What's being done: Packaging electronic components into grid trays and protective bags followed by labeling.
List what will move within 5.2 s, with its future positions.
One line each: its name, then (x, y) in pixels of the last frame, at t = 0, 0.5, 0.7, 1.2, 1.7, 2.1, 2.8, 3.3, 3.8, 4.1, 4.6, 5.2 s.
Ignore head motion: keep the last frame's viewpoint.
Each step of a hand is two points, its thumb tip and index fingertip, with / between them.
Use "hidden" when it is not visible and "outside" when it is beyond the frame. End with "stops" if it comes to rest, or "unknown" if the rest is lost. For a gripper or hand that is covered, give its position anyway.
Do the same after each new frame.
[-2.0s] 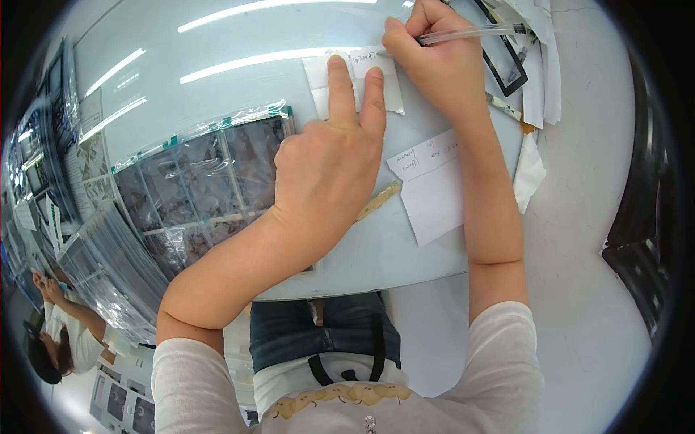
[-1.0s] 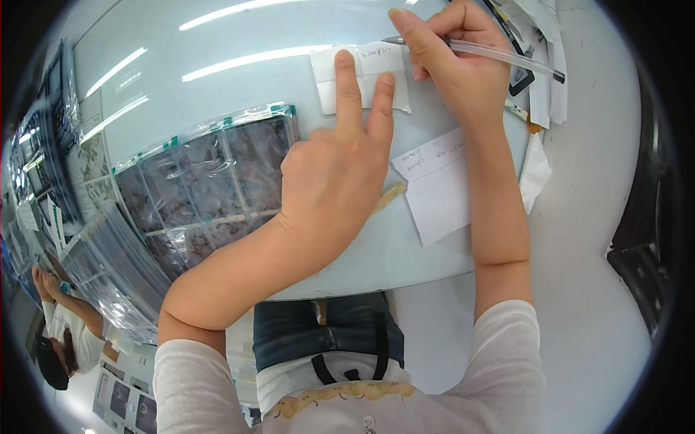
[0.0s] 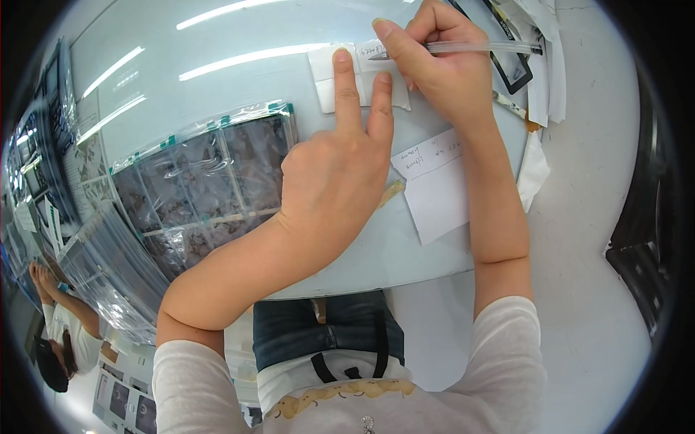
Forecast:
clear ballpoint pen: (460, 48) (488, 27) (491, 29) (485, 29) (490, 41) (479, 52) (494, 71) (447, 54) (450, 49) (450, 49) (460, 49) (460, 51)
right hand: (388, 26)/(421, 48) outside/(469, 20) outside/(467, 16) outside/(462, 13) (440, 2)/(454, 27) (424, 8)/(433, 21) (429, 17)/(423, 20) (372, 37)/(409, 58) (379, 35)/(412, 56) (382, 35)/(413, 56) (396, 33)/(426, 55) (393, 36)/(425, 57)

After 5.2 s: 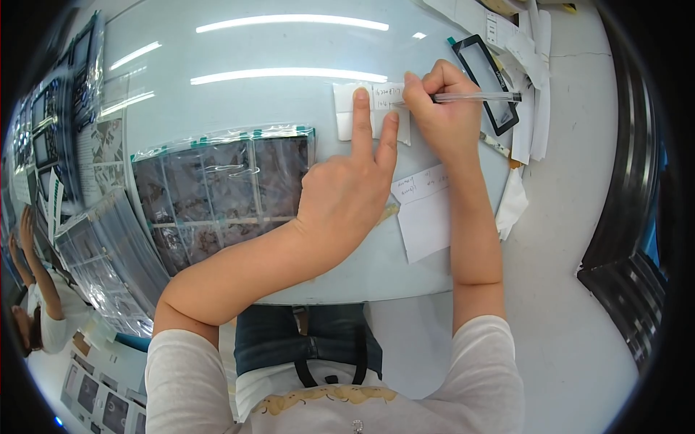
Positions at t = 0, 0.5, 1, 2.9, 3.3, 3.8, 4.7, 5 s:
clear ballpoint pen: (458, 98) (465, 91) (523, 84) (324, 394) (364, 326) (391, 319) (487, 158) (487, 158)
white label sheet with several stickers: (372, 112) (372, 112) (374, 74) (338, 88) stops
translucent backing sheet with a handwritten label: hidden hidden hidden hidden hidden hidden (535, 85) (544, 241)
small white handwritten label: (389, 97) (389, 97) (390, 59) hidden hidden hidden hidden hidden
left hand: (357, 171)/(385, 118) (355, 170)/(386, 118) (352, 124)/(369, 74) (296, 351)/(286, 345) (308, 328)/(308, 326) (324, 326)/(318, 339) (391, 218)/(389, 215) (470, 307)/(459, 254)
right hand: (405, 79)/(429, 100) (410, 72)/(430, 96) (480, 49)/(469, 81) (340, 402)/(321, 369) (332, 325)/(322, 313) (350, 328)/(334, 314) (523, 76)/(508, 91) (574, 249)/(548, 277)

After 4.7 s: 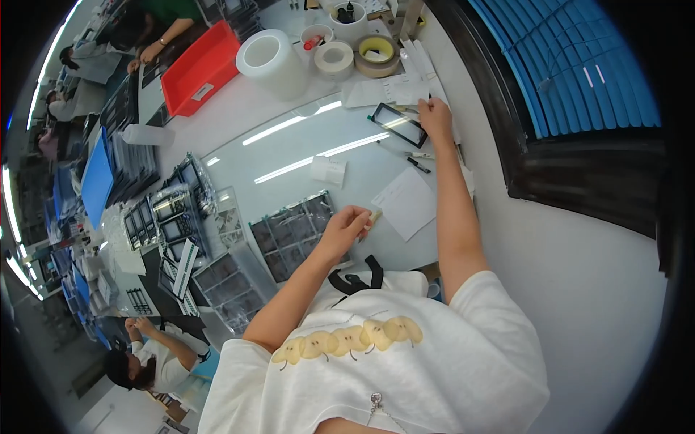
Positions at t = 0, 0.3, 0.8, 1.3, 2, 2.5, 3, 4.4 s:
translucent backing sheet with a handwritten label: (432, 95) (369, 187) (369, 243) (369, 246) (362, 224) (422, 68) hidden hidden
left hand: (365, 213)/(370, 214) (342, 211)/(346, 203) (346, 254)/(344, 261) (343, 257)/(341, 264) (340, 238)/(338, 244) (321, 209)/(319, 209) (273, 236)/(270, 234) (337, 187)/(335, 186)
right hand: (419, 98)/(421, 112) (397, 181)/(400, 197) (387, 246)/(383, 246) (387, 250)/(386, 250) (376, 222)/(377, 222) (430, 88)/(435, 79) (360, 209)/(360, 202) (347, 189)/(347, 185)

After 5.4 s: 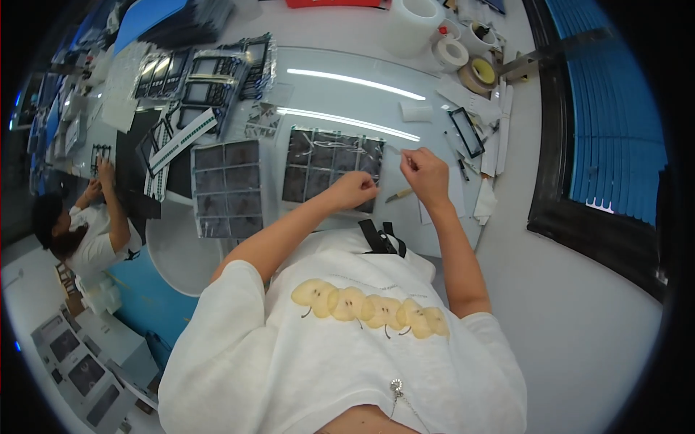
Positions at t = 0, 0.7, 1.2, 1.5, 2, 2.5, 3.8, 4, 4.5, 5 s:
bagged pack of dark grid panels: (332, 167) (332, 167) (332, 167) (332, 167) (334, 174) (282, 178) (234, 216) (215, 244) (186, 317) (163, 347)
stack of bagged grid panels: (228, 189) (228, 189) (228, 189) (228, 189) (228, 189) (228, 189) (243, 198) (225, 227) (186, 306) (164, 339)
small white handwritten label: hidden (336, 155) (333, 165) (333, 165) (335, 164) (292, 162) (228, 205) (211, 232) (190, 312) (166, 343)
left hand: (377, 189)/(371, 188) (325, 149)/(335, 154) (319, 166)/(321, 158) (313, 178)/(313, 163) (315, 173)/(296, 158) (231, 241)/(243, 236) (212, 239)/(221, 219) (196, 269)/(202, 242) (173, 323)/(164, 307) (158, 351)/(152, 337)
right hand: (404, 157)/(405, 153) (350, 166)/(348, 162) (348, 179)/(347, 172) (369, 168)/(377, 158) (370, 161)/(374, 158) (308, 130)/(305, 100) (244, 166)/(256, 162) (228, 193)/(235, 167) (176, 287)/(174, 259) (156, 327)/(157, 306)

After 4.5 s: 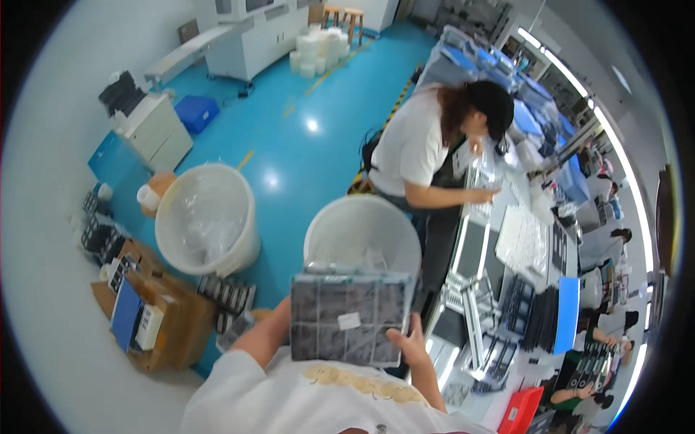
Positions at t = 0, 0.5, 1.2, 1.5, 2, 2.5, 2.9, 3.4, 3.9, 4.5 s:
bagged pack of dark grid panels: (347, 319) (292, 216) (309, 98) (326, 64) (358, 33) (376, 22) (395, 18) (411, 17) (429, 17) (445, 19)
stack of bagged grid panels: (352, 310) (294, 209) (310, 94) (327, 62) (359, 31) (377, 21) (396, 17) (411, 15) (430, 16) (446, 17)
small white handwritten label: (349, 321) (293, 216) (309, 97) (326, 63) (358, 32) (376, 22) (396, 18) (411, 17) (430, 17) (446, 19)
left hand: (316, 245)/(347, 256) (267, 158)/(290, 165) (297, 80)/(309, 88) (317, 51)/(326, 55) (352, 26)/(358, 30) (368, 17)/(373, 20) (391, 14)/(394, 17) (406, 13)/(410, 15) (427, 13)/(430, 15) (444, 15)/(446, 16)
right hand: (391, 333)/(402, 316) (322, 219)/(337, 222) (331, 86)/(340, 94) (344, 55)/(352, 65) (370, 26)/(375, 33) (388, 15)/(393, 23) (404, 11)/(409, 19) (420, 11)/(422, 16) (436, 14)/(439, 19) (452, 17)/(452, 21)

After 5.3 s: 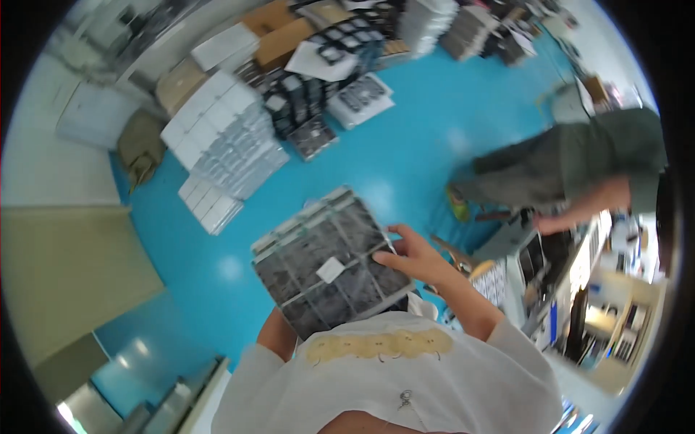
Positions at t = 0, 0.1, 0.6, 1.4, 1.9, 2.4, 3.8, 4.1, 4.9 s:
bagged pack of dark grid panels: (331, 268) (330, 249) (379, 95) (331, 142) (312, 136) stops
stack of bagged grid panels: (327, 260) (324, 238) (313, 195) (333, 190) (322, 176) (340, 179) (352, 197) (351, 184) (353, 187)
small white handwritten label: (330, 270) (333, 251) (379, 92) (327, 142) (313, 134) stops
left hand: (306, 248)/(326, 242) (301, 220)/(321, 214) (284, 186)/(298, 183) (312, 189)/(322, 182) (309, 175)/(318, 171) (311, 177)/(325, 178) (311, 160)/(312, 166) (308, 160)/(309, 166) (318, 172)/(320, 182)
right hand: (379, 260)/(386, 231) (379, 243)/(381, 216) (406, 96)/(411, 88) (337, 133)/(341, 130) (337, 142)/(345, 153) (351, 159)/(349, 166) (358, 195)/(364, 213) (361, 185)/(356, 196) (359, 187)/(362, 203)

